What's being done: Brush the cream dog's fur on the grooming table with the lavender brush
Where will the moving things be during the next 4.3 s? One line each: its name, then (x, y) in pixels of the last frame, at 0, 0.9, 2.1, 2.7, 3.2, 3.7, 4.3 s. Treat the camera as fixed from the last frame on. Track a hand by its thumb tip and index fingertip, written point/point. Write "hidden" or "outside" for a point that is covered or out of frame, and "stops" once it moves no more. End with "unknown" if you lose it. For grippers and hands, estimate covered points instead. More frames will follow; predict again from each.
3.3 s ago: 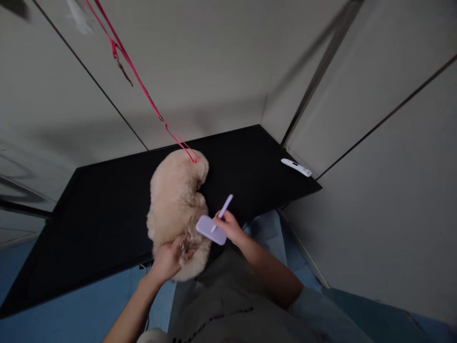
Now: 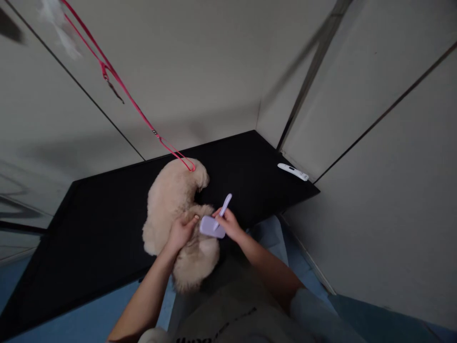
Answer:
lavender slicker brush: (214, 224) (198, 215) (200, 190) (194, 192) (195, 191) (193, 197) (189, 193)
left hand: (200, 214)/(200, 217) (178, 236)/(176, 238) (177, 234)/(175, 234) unknown
right hand: (219, 213)/(221, 213) (196, 202)/(200, 199) (195, 196)/(198, 192) (191, 196)/(192, 192) (192, 196)/(194, 192) (190, 199)/(193, 196) (185, 200)/(186, 196)

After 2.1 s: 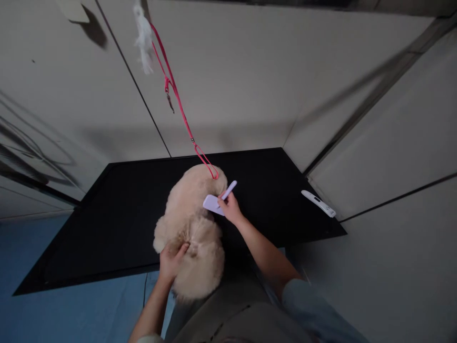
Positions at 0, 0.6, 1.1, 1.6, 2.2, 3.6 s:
lavender slicker brush: (217, 202) (211, 203) (212, 202) (209, 208) (206, 204) (197, 228)
right hand: (211, 207)/(214, 204) (207, 207)/(209, 203) (208, 207)/(210, 203) (206, 210)/(209, 207) (201, 210)/(203, 206) (194, 218)/(196, 213)

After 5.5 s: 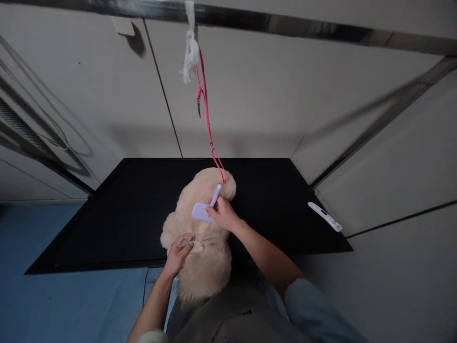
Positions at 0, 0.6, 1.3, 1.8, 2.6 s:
lavender slicker brush: (205, 210) (201, 236) (198, 220) (207, 231) (208, 240)
right hand: (204, 213)/(207, 209) (198, 217)/(202, 214) (198, 216)/(199, 213) (208, 217)/(210, 214) (212, 219)/(214, 214)

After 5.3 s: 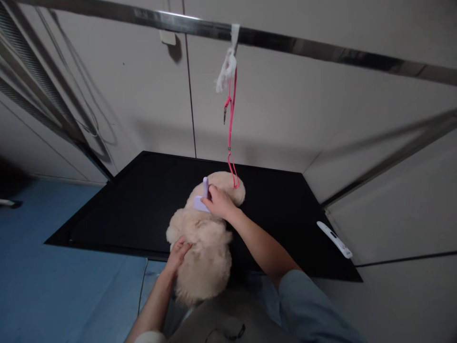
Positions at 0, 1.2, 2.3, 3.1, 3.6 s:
lavender slicker brush: (202, 201) (200, 229) (258, 238) (222, 246) (220, 243)
left hand: (194, 242)/(193, 239) (193, 243)/(194, 240) (231, 266)/(231, 257) (183, 254)/(176, 257) (169, 249)/(166, 243)
right hand: (198, 208)/(201, 205) (198, 219)/(201, 214) (257, 230)/(262, 232) (227, 238)/(229, 239) (221, 238)/(224, 239)

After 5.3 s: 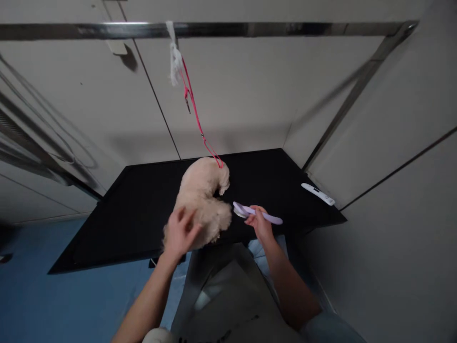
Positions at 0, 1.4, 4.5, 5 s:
lavender slicker brush: (247, 212) hidden (223, 260) (218, 233)
left hand: (193, 222)/(191, 217) (192, 217)/(186, 222) (195, 226)/(197, 224) (194, 225)/(192, 225)

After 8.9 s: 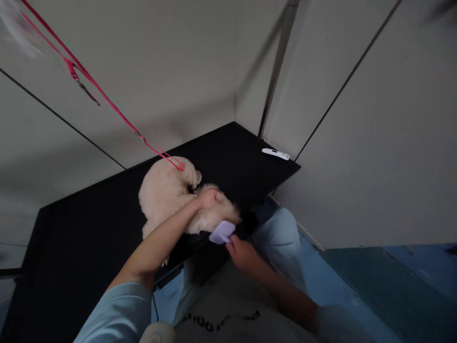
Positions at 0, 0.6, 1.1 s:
lavender slicker brush: (223, 233) (206, 230) (221, 224)
right hand: (227, 243)/(227, 243) (216, 245)/(213, 242) (228, 236)/(225, 235)

